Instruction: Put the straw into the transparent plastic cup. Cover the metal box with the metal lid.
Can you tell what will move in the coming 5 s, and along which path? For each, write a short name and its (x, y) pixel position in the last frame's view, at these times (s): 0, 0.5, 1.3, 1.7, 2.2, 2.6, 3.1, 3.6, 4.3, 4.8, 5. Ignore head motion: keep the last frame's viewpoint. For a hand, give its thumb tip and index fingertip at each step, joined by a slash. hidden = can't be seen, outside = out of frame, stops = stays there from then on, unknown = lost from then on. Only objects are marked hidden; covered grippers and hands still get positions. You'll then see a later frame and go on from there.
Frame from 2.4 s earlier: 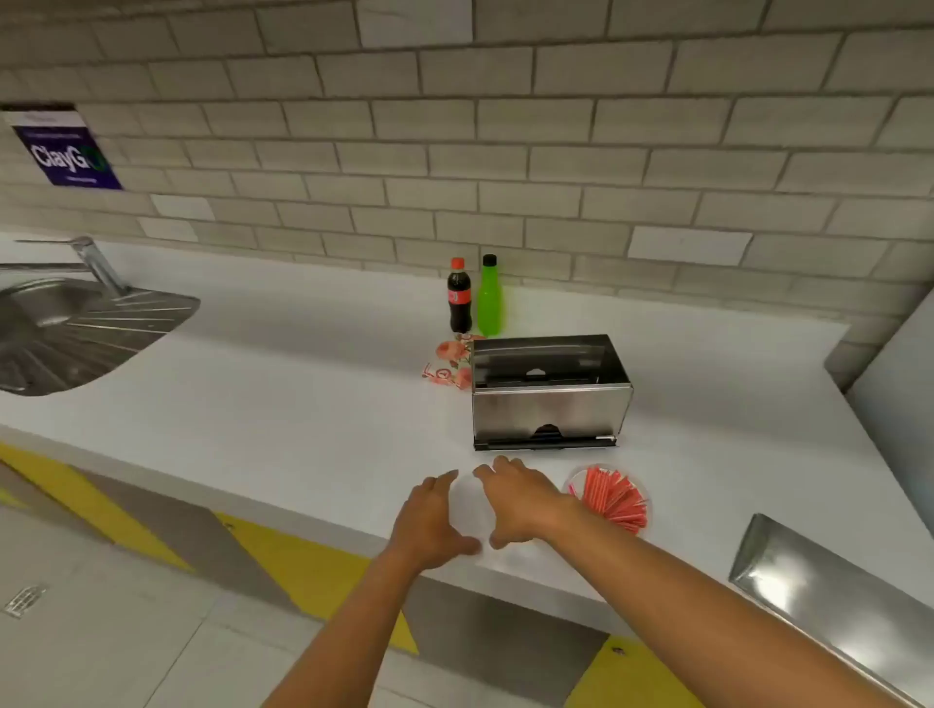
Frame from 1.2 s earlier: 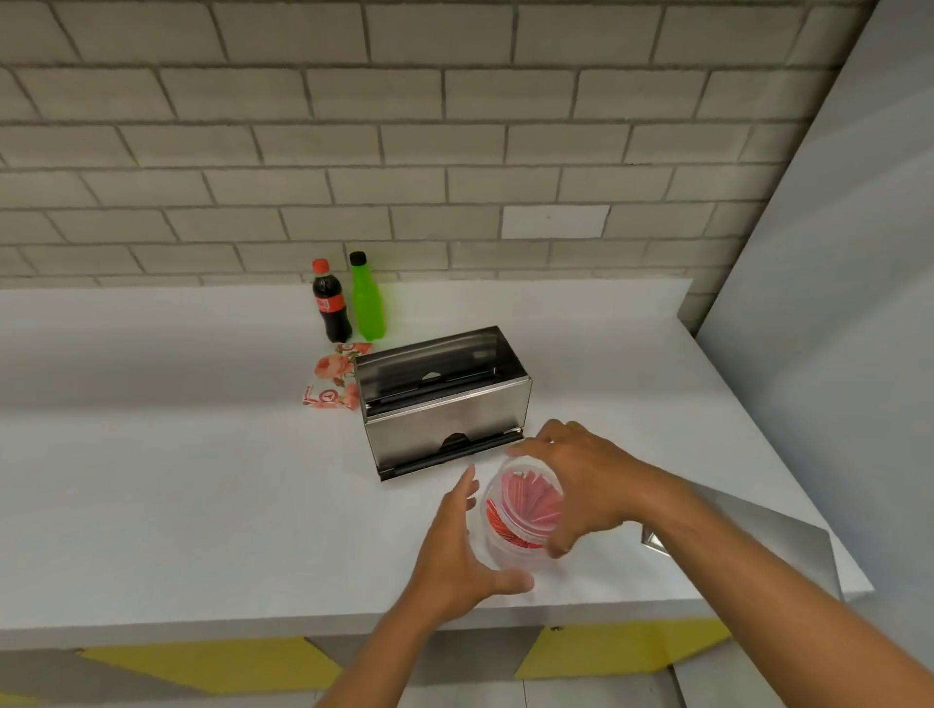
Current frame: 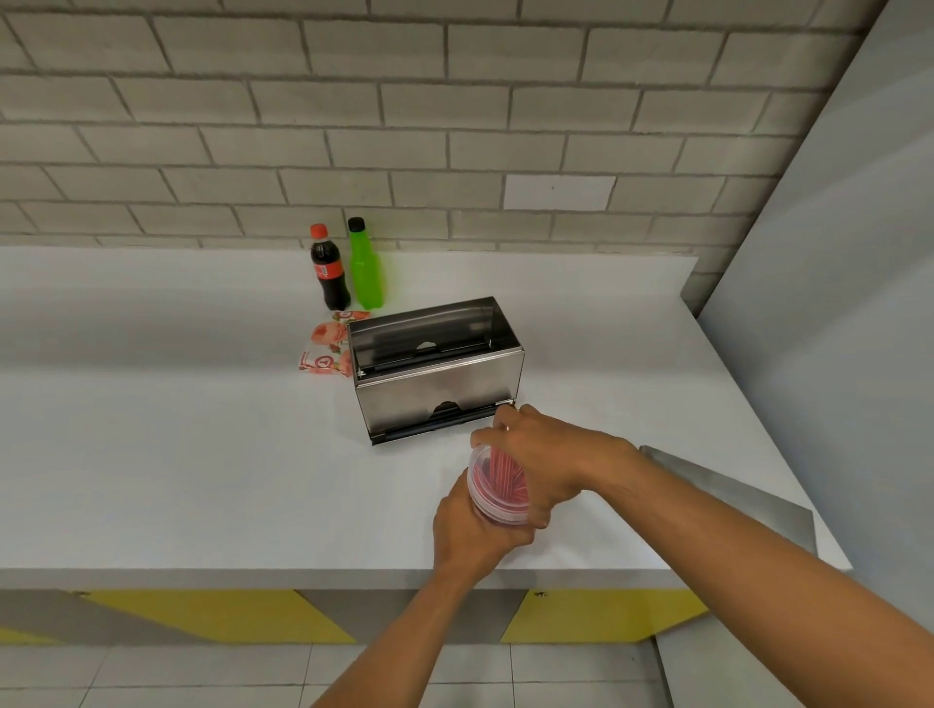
clear plastic cup lid: (498, 480) (502, 482) (491, 479) (496, 482) (498, 477) (497, 477) (498, 477) (516, 475) stops
rectangular metal lid: (737, 499) (737, 499) (737, 499) (737, 499) (737, 499) (737, 499) (737, 499) (737, 499) (737, 499) (737, 519) (737, 518)
left hand: (539, 533)/(499, 481) (537, 535)/(501, 485) (540, 535)/(501, 482) (541, 533)/(502, 478) (541, 529)/(501, 475) (540, 534)/(499, 481) (542, 534)/(498, 479) (549, 561)/(469, 440) (686, 478)/(666, 435) (683, 512)/(652, 497) (676, 503)/(652, 496)
right hand: (534, 527)/(475, 436) (549, 520)/(470, 450) (507, 526)/(475, 442) (532, 539)/(474, 437) (521, 541)/(487, 429) (520, 534)/(494, 436) (521, 531)/(499, 441) (564, 534)/(544, 403) (753, 499)/(767, 470) (804, 551)/(840, 588) (798, 553)/(825, 587)

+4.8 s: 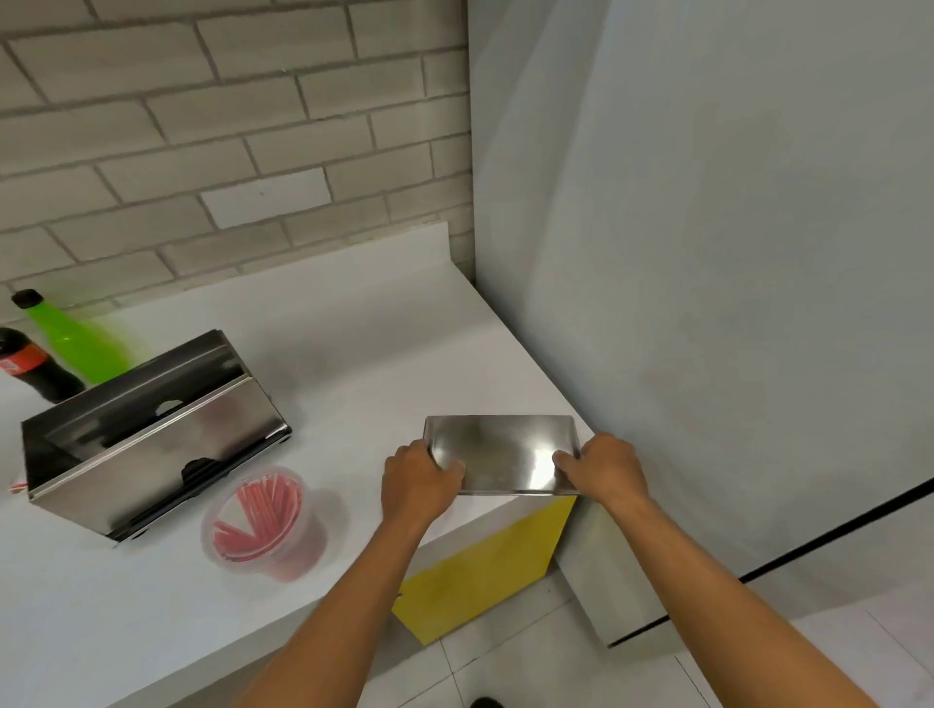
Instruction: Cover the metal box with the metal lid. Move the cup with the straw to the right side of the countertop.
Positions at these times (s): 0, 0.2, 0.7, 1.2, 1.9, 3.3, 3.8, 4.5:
rectangular metal lid: (501, 454) (502, 453) (495, 403) (337, 331) (124, 411) (138, 398) (135, 399) (136, 407)
left hand: (458, 469)/(437, 465) (452, 462)/(438, 464) (441, 422)/(431, 439) (270, 363)/(248, 371) (47, 463)/(14, 478) (59, 433)/(49, 479) (68, 436)/(39, 475) (232, 594)/(206, 485)
right hand: (563, 456)/(587, 476) (558, 460)/(581, 480) (542, 387)/(544, 391) (422, 309)/(421, 310) (207, 369)/(216, 381) (222, 354)/(250, 365) (224, 359)/(239, 374) (274, 524)/(276, 452)

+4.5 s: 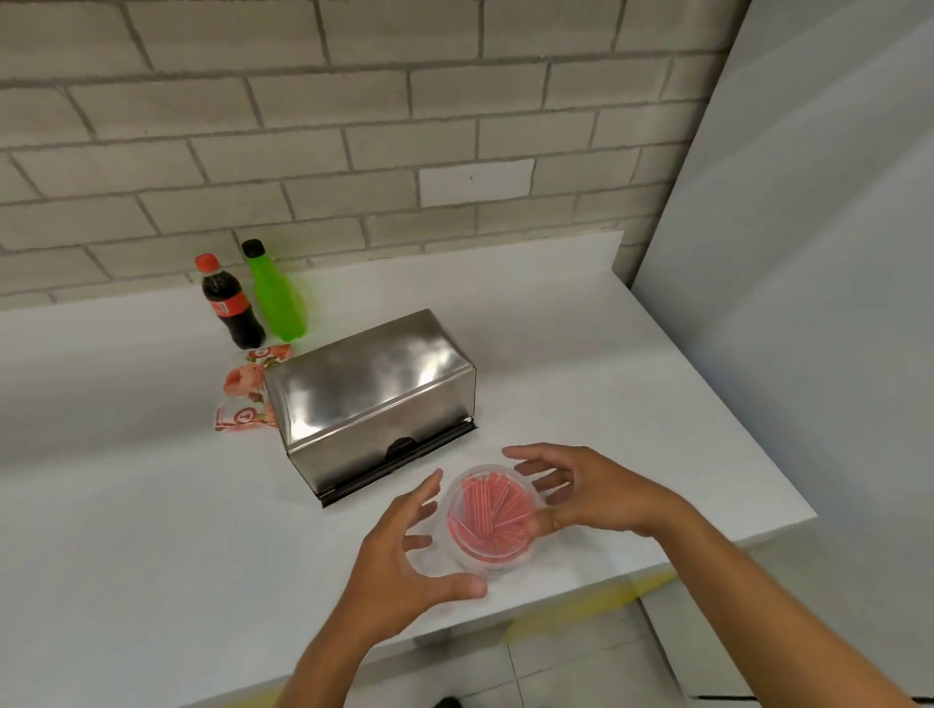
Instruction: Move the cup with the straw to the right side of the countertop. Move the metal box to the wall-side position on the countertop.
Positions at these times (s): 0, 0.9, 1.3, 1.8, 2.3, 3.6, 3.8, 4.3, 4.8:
clear plastic cup with red straws: (489, 521) (537, 482) (576, 407) (580, 338) (567, 302) (559, 283) stops
clear plastic cup lid: (492, 514) (539, 473) (579, 394) (582, 325) (570, 287) (562, 265) stops
left hand: (490, 598)/(445, 474) (546, 531)/(511, 453) (595, 441)/(559, 387) (601, 364)/(570, 331) (574, 320)/(553, 295) (562, 306)/(521, 287) (562, 303)/(524, 278) (478, 333)/(442, 298) (345, 470)/(271, 411)
right hand: (524, 532)/(504, 453) (548, 536)/(551, 440) (590, 434)/(584, 377) (600, 364)/(587, 321) (585, 324)/(579, 290) (573, 316)/(583, 280) (576, 321)/(582, 304) (505, 385)/(485, 317) (440, 431)/(455, 340)

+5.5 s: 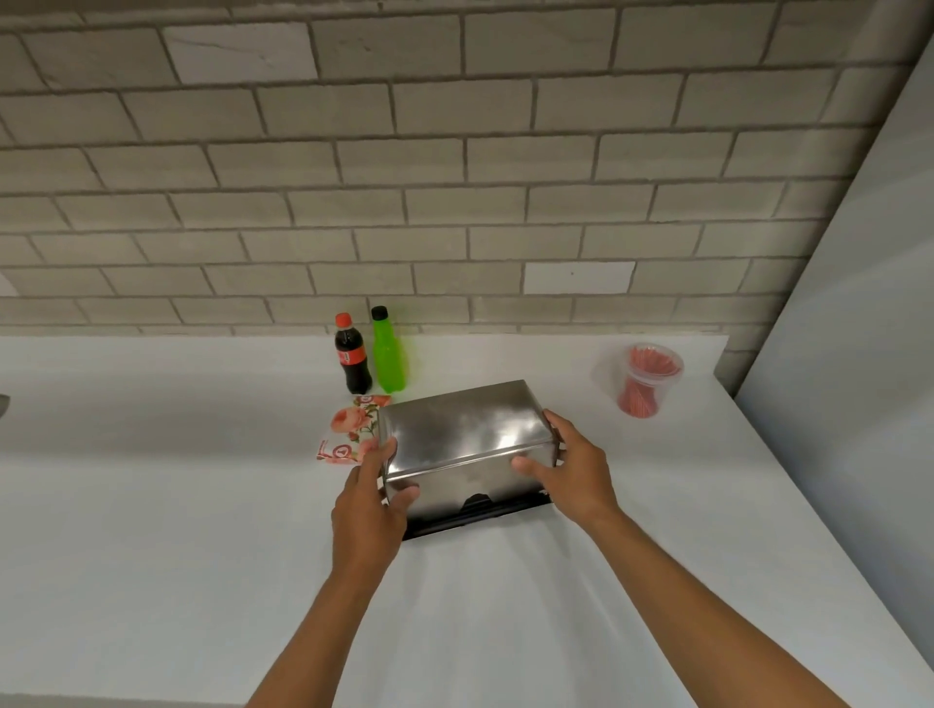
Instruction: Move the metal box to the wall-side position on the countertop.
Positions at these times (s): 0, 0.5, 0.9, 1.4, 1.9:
rectangular metal lid: (466, 426) (504, 390) (516, 366) (516, 353) (519, 352)
metal dispenser box: (470, 473) (505, 435) (515, 408) (515, 394) (519, 393)
left hand: (412, 486)/(391, 440) (454, 434)/(440, 394) (476, 414)/(461, 366) (478, 398)/(461, 352) (476, 396)/(463, 351)
right hand: (511, 462)/(542, 412) (546, 416)/(578, 381) (560, 394)/(582, 350) (570, 389)/(582, 346) (569, 386)/(582, 340)

